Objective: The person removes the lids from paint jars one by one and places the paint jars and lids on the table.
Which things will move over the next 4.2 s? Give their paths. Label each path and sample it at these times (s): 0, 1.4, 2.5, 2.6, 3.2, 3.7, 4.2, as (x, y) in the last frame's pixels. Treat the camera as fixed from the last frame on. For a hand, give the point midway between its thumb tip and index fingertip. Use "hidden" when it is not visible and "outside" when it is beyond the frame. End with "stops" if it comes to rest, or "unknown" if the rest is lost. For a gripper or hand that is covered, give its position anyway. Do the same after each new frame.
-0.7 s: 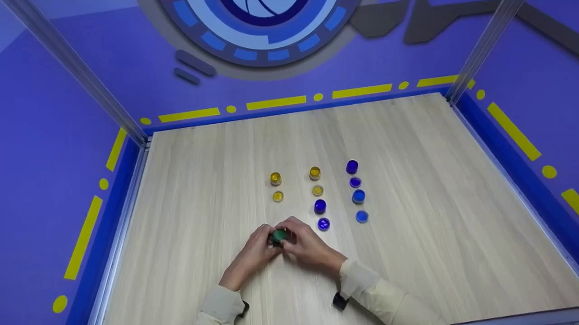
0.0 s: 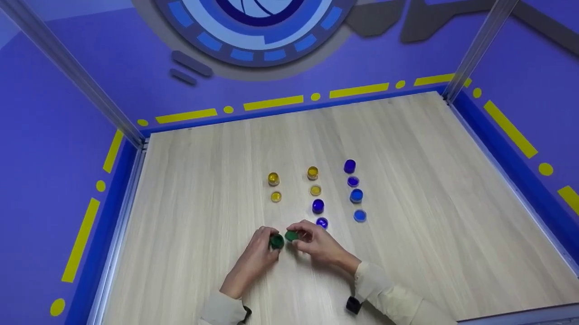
green paint jar: (277, 241) (274, 217) stops
green jar lid: (291, 235) (294, 233) (299, 224) (299, 224) (299, 225) (293, 229) (290, 233)
left hand: (281, 244) (279, 221) stops
right hand: (294, 240) (298, 236) (300, 221) (301, 221) (301, 223) (295, 227) (290, 238)

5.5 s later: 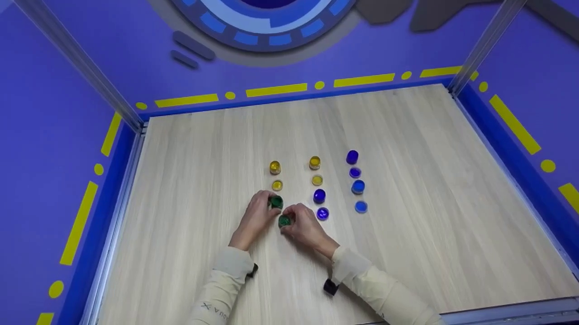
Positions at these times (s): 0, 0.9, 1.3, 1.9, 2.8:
left hand: (280, 206) (282, 206) (281, 206) (277, 207) (262, 202)
right hand: (286, 226) (283, 226) (281, 228) (280, 226) (305, 208)

